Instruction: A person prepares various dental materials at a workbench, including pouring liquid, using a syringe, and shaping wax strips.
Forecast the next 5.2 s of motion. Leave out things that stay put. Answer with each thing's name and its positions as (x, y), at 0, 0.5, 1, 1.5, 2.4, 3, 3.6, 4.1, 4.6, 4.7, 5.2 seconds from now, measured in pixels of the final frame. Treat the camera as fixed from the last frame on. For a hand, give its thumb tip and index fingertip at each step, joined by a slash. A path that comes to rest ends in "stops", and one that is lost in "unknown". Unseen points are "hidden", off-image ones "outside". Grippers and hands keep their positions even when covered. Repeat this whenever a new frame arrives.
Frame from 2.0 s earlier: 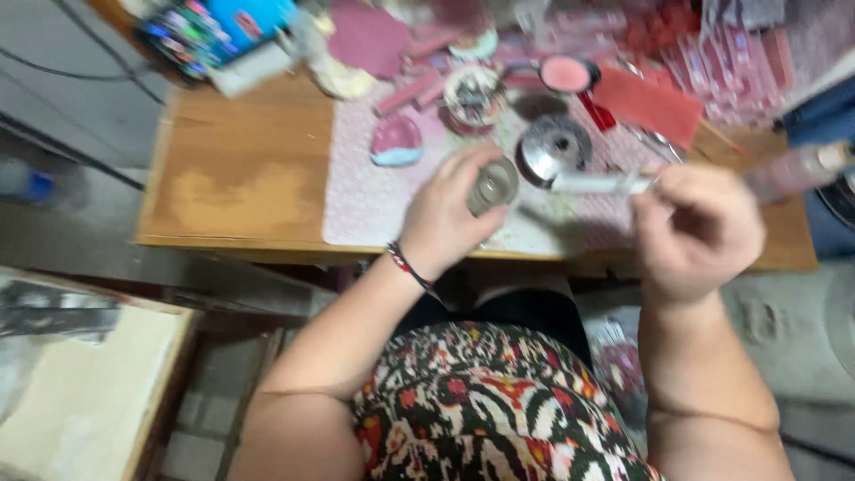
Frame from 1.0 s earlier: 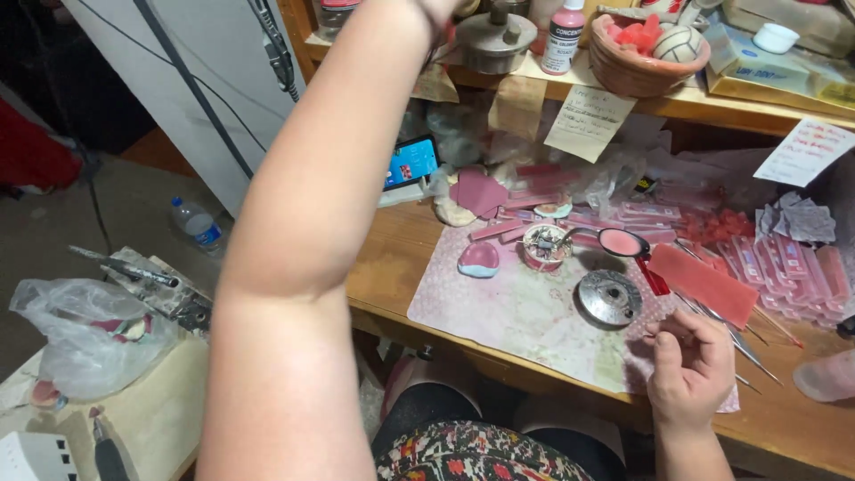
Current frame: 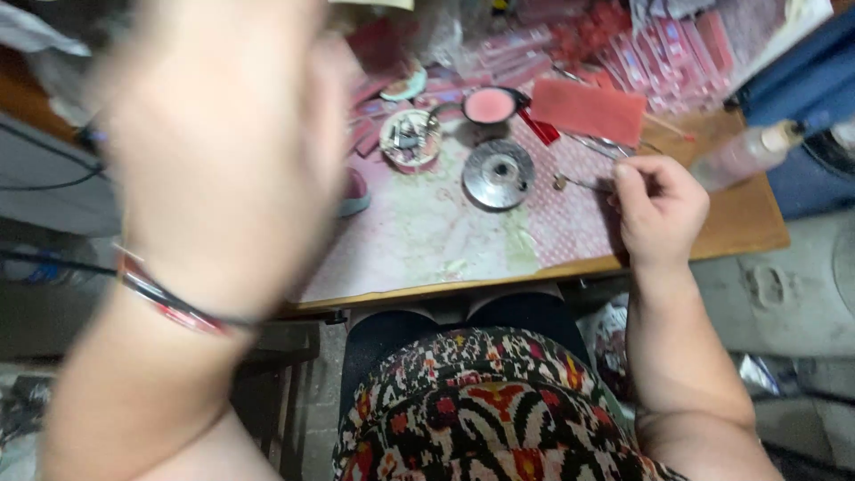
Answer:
small brass burner cap: (560, 183) (551, 184) (527, 185) (521, 180) (526, 183) hidden hidden (528, 183) (527, 167) (532, 169) (523, 169)
left hand: (318, 49)/(326, 15) (509, 239)/(518, 229) (504, 288)/(511, 228) (500, 240)/(502, 223) (506, 256)/(513, 228) (508, 256)/(514, 229) (508, 258)/(514, 230) (508, 257)/(515, 230) (505, 247)/(515, 228) (513, 262)/(520, 227) (505, 410)/(490, 404)
right hand: (624, 162)/(619, 170) (556, 182)/(562, 175) (532, 194)/(534, 171) (522, 184)/(529, 174) (529, 198)/(548, 170) (517, 188)/(555, 187) (524, 185)/(553, 186) (534, 189)/(552, 179) (530, 171)/(549, 171) (535, 177)/(554, 173) (373, 273)/(339, 260)

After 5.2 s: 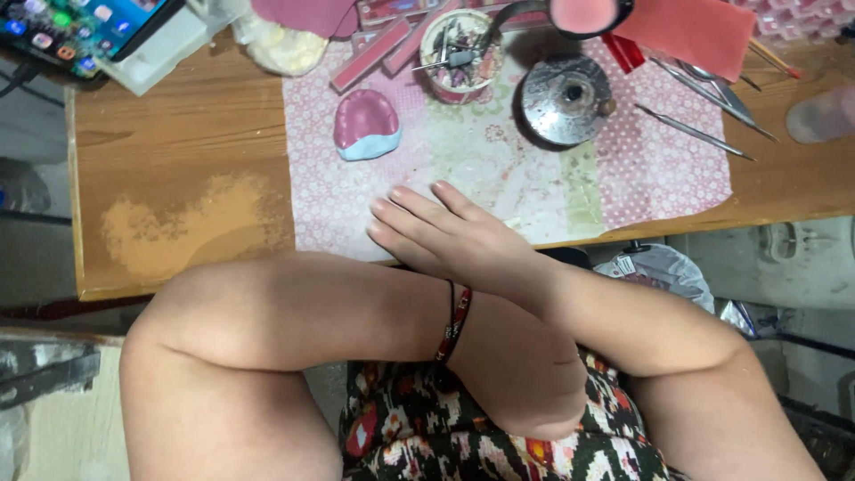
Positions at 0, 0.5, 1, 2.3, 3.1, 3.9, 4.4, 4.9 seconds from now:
plastic torch bottle of pink liquid: (822, 115) (822, 115) (822, 115) (823, 117) (651, 137) (841, 124) outside outside
rectangular pink wax sheet: (685, 32) (685, 32) (685, 32) (685, 32) (685, 32) (685, 32) (672, 28) outside
left hand: (572, 401)/(548, 389) (575, 386)/(557, 370) (562, 383)/(580, 363) (569, 336)/(543, 334) (568, 342)/(550, 332) (598, 301)/(586, 302) (403, 150)/(364, 121) (388, 145)/(361, 109)
right hand: (409, 236)/(369, 221) (531, 259)/(569, 170) (778, 226)/(854, 186) (779, 124)/(853, 97) (611, 152)/(678, 115) (843, 126)/outside (647, 80)/(687, 15) (818, 17)/outside

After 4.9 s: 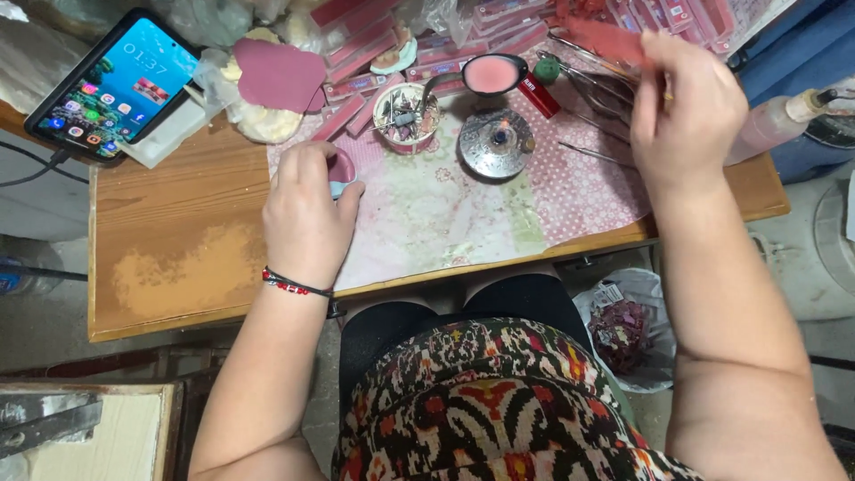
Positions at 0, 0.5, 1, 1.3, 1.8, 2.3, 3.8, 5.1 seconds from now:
rectangular pink wax sheet: (617, 47) (519, 146) (463, 193) (572, 111) (520, 149) (471, 193) (561, 114) (530, 135)
left hand: (357, 187)/(331, 159) (360, 191)/(344, 167) (351, 182)/(338, 168) (350, 184)/(339, 174) stops
right hand: (662, 62)/(650, 43) (532, 173)/(536, 180) (477, 207)/(490, 228) (592, 116)/(600, 149) (545, 156)/(554, 177) (488, 216)/(499, 234) (570, 125)/(584, 148) (552, 140)/(561, 173)

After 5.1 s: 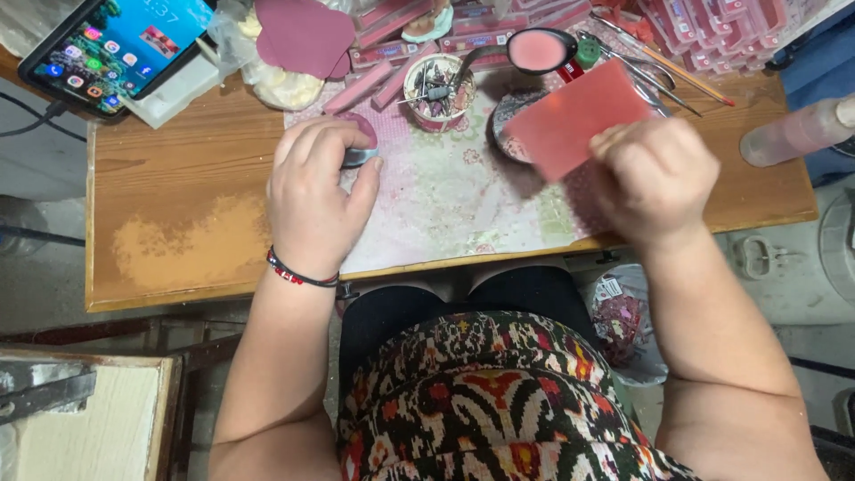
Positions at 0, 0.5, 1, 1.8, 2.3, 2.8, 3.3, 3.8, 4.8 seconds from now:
rectangular pink wax sheet: (577, 120) (496, 196) (427, 224) (426, 223) (432, 222) (421, 234) (424, 239) (423, 242) (467, 254)
left hand: (373, 157)/(365, 148) (445, 201)/(456, 145) (396, 224)/(406, 197) (392, 227)/(408, 204) (405, 220)/(414, 193) (400, 220)/(403, 207) (400, 224)/(408, 206) (407, 220)/(399, 224) (435, 242)/(434, 246)
right hand: (603, 127)/(607, 163) (490, 223)/(509, 175) (563, 186)/(601, 178) (645, 162)/(665, 177) (538, 191)/(530, 172) (424, 206)/(417, 189) (425, 206)/(429, 202) (434, 220)/(429, 205) (506, 235)/(502, 227)

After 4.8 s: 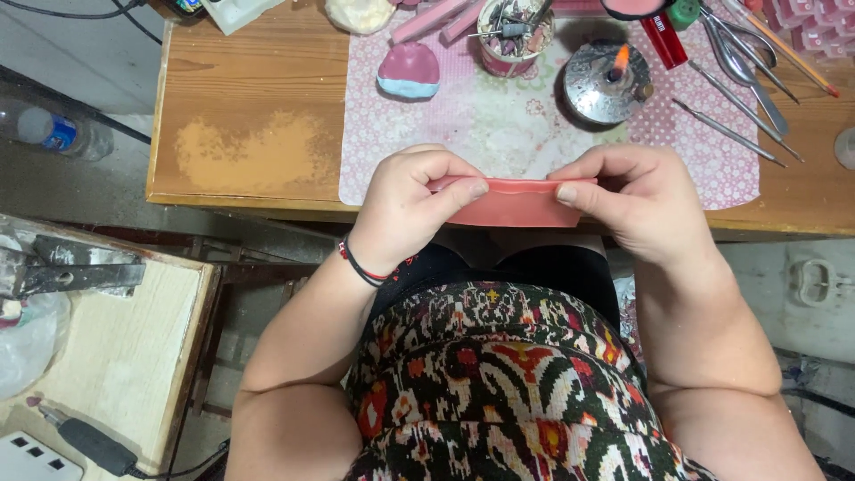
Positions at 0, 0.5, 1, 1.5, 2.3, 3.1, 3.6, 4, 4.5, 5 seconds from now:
rectangular pink wax sheet: (514, 203) (541, 198) (564, 196) (670, 97) (664, 65) (688, 57) (547, 151) (502, 162) (474, 189) (475, 192)
left hand: (484, 184)/(482, 188) (481, 187)/(471, 182) (493, 168)/(489, 171) (479, 153)/(470, 109) (460, 156)/(452, 128) (459, 158)/(459, 129) (464, 144)/(466, 103) (456, 166)/(481, 130) (462, 186)/(469, 159) (466, 179)/(467, 168)
right hand: (559, 190)/(555, 182) (598, 181)/(596, 177) (638, 195)/(642, 180) (676, 117)/(677, 125) (666, 89)/(673, 109) (686, 71)/(699, 108) (562, 175)/(574, 182) (533, 176)/(573, 104) (482, 169)/(489, 161) (484, 174)/(500, 188)

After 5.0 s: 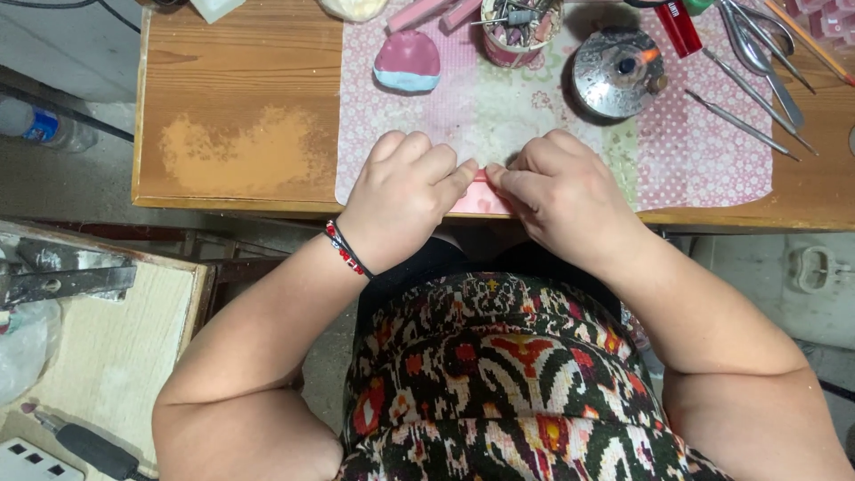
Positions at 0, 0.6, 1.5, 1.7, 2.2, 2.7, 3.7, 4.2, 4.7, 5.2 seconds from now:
rectangular pink wax sheet: (481, 194) (497, 194) (564, 210) (613, 224) (733, 17) (628, 92) (719, 24) (571, 166) (501, 175) (475, 182)
left hand: (472, 180)/(472, 168) (463, 191)/(461, 174) (487, 193)/(485, 180) (497, 200)/(489, 150) (455, 159)/(453, 146) (455, 162)/(455, 155) (459, 162)/(458, 156) (453, 157)/(458, 146) (461, 167)/(477, 148) (463, 168)/(465, 162)
right hand: (490, 174)/(506, 189) (528, 197)/(529, 174) (561, 242)/(554, 212) (606, 247)/(631, 205) (760, 11)/(760, 50) (632, 107)/(648, 123) (730, 19)/(747, 68) (575, 186)/(603, 180) (526, 178)/(534, 123) (491, 168)/(498, 162)

